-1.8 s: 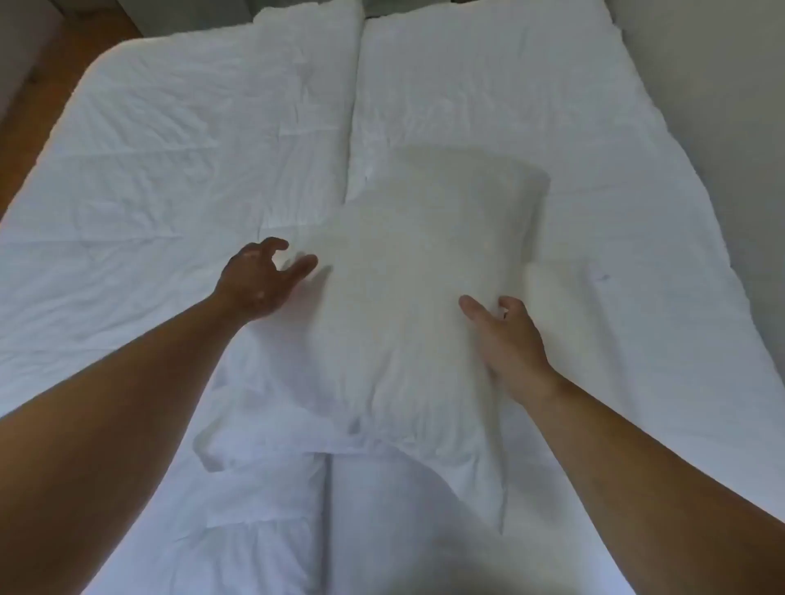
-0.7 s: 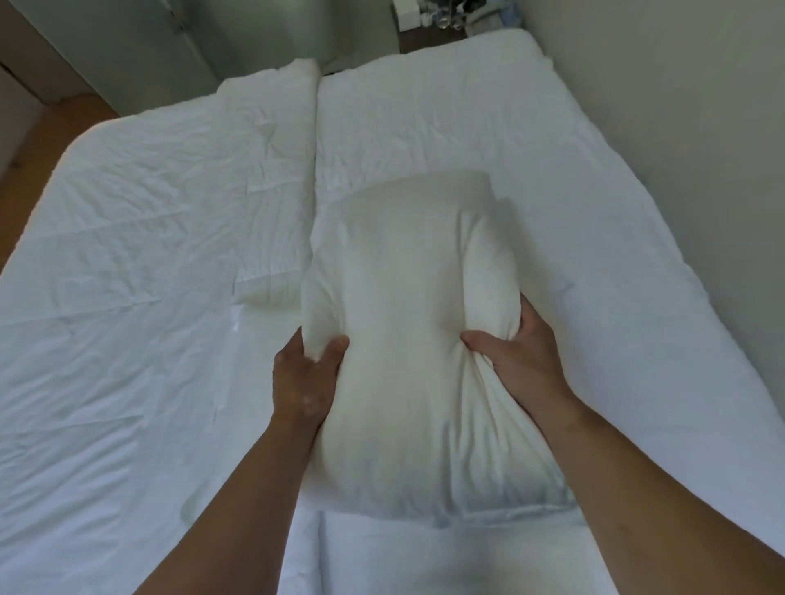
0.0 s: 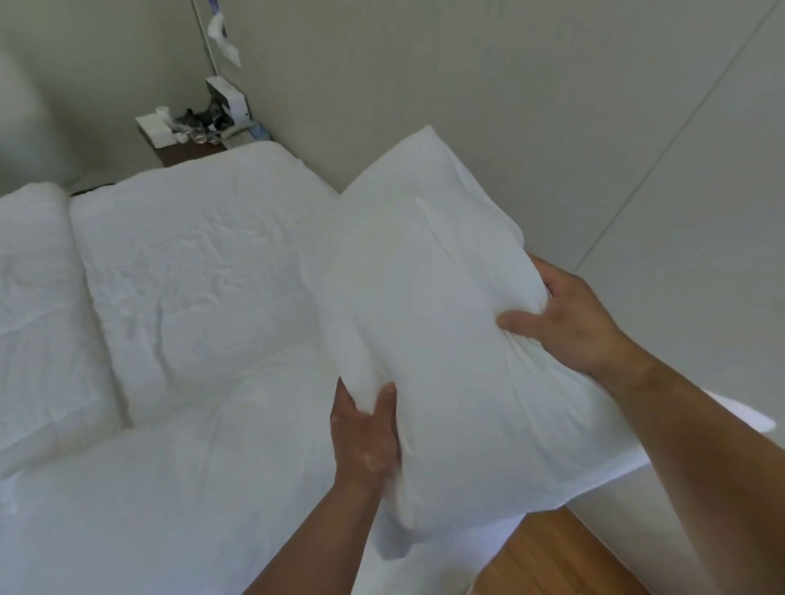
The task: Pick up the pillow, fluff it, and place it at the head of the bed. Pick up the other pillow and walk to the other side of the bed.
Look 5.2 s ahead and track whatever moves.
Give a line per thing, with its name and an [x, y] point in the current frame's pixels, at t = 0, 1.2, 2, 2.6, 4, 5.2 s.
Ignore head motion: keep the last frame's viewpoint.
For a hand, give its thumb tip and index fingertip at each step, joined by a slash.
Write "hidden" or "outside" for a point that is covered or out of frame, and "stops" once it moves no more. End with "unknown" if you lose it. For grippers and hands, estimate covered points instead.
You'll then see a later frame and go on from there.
white pillow: [448, 356] [492, 323] [498, 330] [504, 304] [503, 293] [409, 297]
left hand: [392, 383]/[368, 363] [496, 394]/[495, 393] [452, 269]/[478, 244] [444, 230]/[451, 216] [441, 233]/[442, 200] [300, 497]/[288, 556]
right hand: [499, 322]/[496, 260] [555, 341]/[547, 304] [563, 364]/[580, 325] [604, 341]/[617, 334] [586, 335]/[601, 299] [301, 400]/[284, 375]

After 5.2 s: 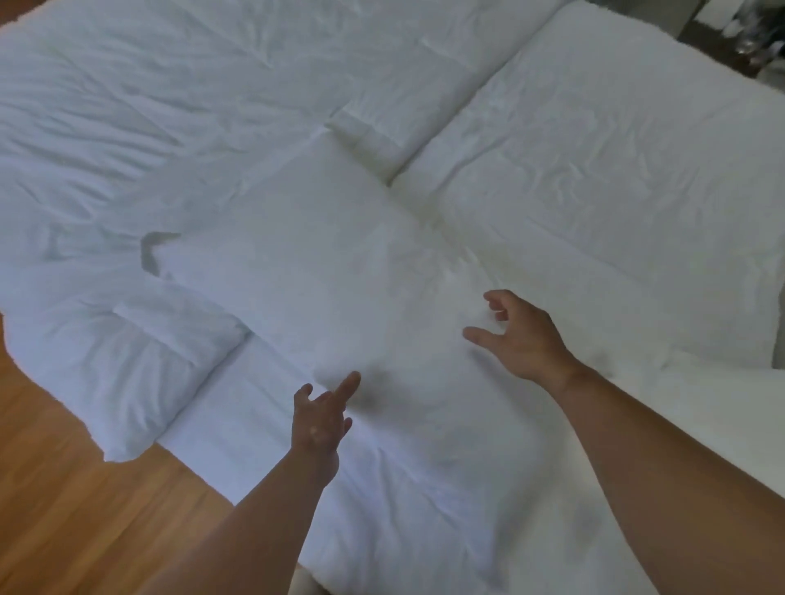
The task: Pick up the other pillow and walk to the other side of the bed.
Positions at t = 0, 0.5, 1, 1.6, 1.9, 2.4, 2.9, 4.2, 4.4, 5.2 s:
white pillow: [374, 325] [374, 302] [373, 314] [324, 370] [210, 493] outside outside outside outside outside
left hand: [362, 376]/[314, 379] [362, 334]/[331, 337] [350, 339]/[338, 339] [226, 347]/[226, 301] [64, 466]/[25, 396] outside outside outside outside outside
right hand: [462, 335]/[485, 301] [427, 268]/[452, 242] [425, 279]/[434, 267] [414, 357]/[454, 327] [330, 466]/[389, 407] outside outside outside outside outside

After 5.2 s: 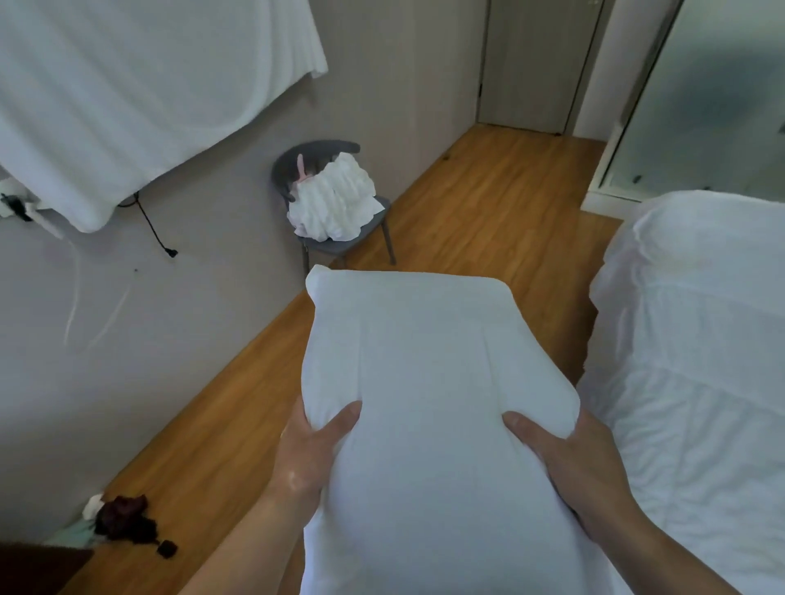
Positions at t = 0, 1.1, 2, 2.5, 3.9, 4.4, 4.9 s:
white pillow: [433, 429] [540, 172] [610, 98] [682, 70] outside outside outside
left hand: [361, 403]/[337, 374] [506, 141]/[492, 129] [598, 62]/[588, 71] [675, 33]/[668, 46] outside outside outside
right hand: [506, 413]/[540, 386] [584, 155]/[608, 159] [645, 75]/[665, 85] [716, 54]/[731, 63] outside outside outside

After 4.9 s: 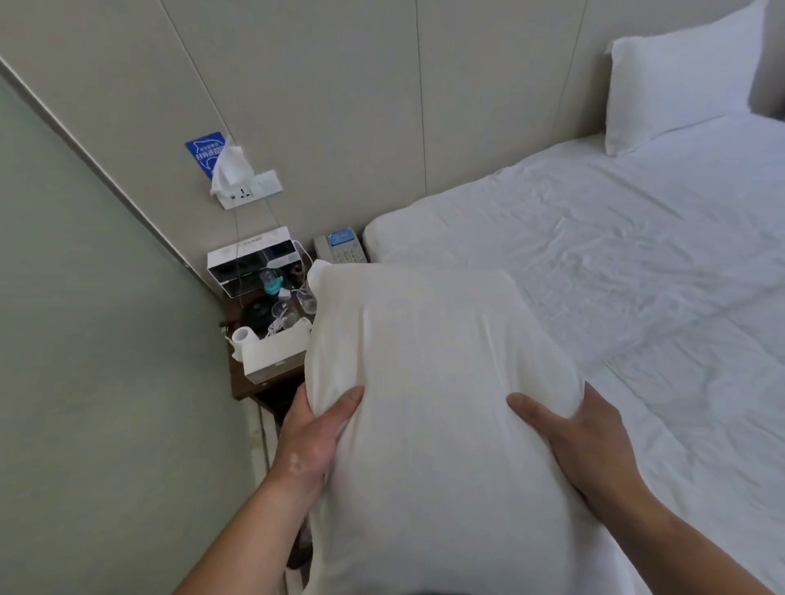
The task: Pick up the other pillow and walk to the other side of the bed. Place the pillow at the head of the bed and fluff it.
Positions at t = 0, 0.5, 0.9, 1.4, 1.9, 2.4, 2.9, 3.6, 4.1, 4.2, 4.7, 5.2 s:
white pillow: [437, 417] [448, 278] [467, 235] [504, 204] [502, 191] [501, 220] [479, 216] [478, 219] [446, 155] [443, 144] [438, 135] [435, 139]
left hand: [369, 388]/[339, 364] [408, 245]/[395, 233] [439, 206]/[436, 202] [485, 158]/[479, 158] [494, 149]/[492, 153] [484, 192]/[475, 194] [452, 197]/[443, 216] [434, 226]/[434, 233] [416, 157]/[402, 151] [407, 147]/[399, 139] [407, 134]/[392, 130] [385, 156]/[380, 149]
right hand: [512, 398]/[535, 379] [505, 267]/[531, 268] [518, 223]/[545, 226] [551, 196]/[572, 202] [532, 194]/[549, 201] [513, 226]/[536, 246] [507, 172]/[505, 166] [501, 189]/[500, 188] [499, 125]/[505, 121] [495, 116]/[501, 112] [483, 113]/[484, 101] [487, 100]/[489, 95]

